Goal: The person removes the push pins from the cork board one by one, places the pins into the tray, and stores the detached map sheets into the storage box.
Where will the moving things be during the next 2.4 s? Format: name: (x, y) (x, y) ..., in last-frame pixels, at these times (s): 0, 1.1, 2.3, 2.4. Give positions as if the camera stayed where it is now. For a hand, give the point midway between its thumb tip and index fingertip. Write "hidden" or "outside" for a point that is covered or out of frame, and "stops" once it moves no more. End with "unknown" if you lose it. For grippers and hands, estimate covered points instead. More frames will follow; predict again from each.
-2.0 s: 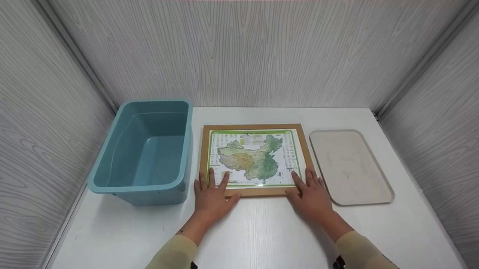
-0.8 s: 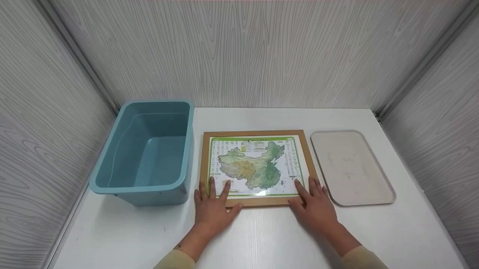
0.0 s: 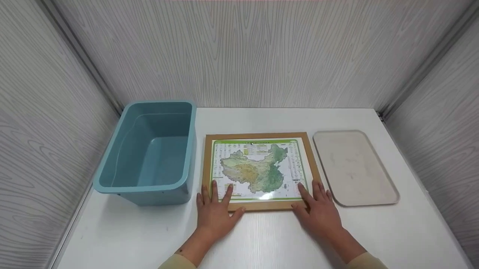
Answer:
left hand: (235, 193) (235, 193) (244, 176) (244, 176)
right hand: (293, 190) (293, 190) (284, 166) (282, 164)

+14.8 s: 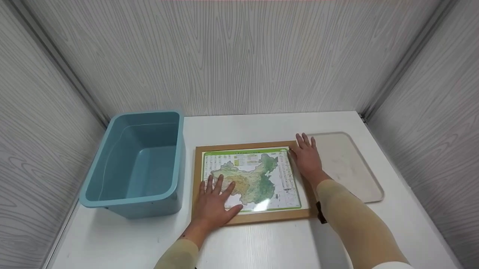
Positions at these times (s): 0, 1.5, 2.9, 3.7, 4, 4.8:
small dark push pin: (290, 149) (314, 151) (318, 154) stops
right hand: (287, 146) (312, 150) (316, 153) stops

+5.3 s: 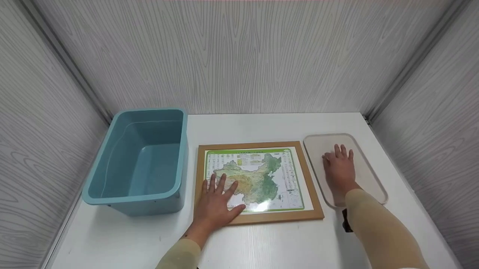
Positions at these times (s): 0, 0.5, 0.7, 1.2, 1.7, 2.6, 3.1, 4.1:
right hand: (321, 154) (321, 153) (321, 153) (321, 152) (315, 149) (292, 149) (282, 154) (278, 158)

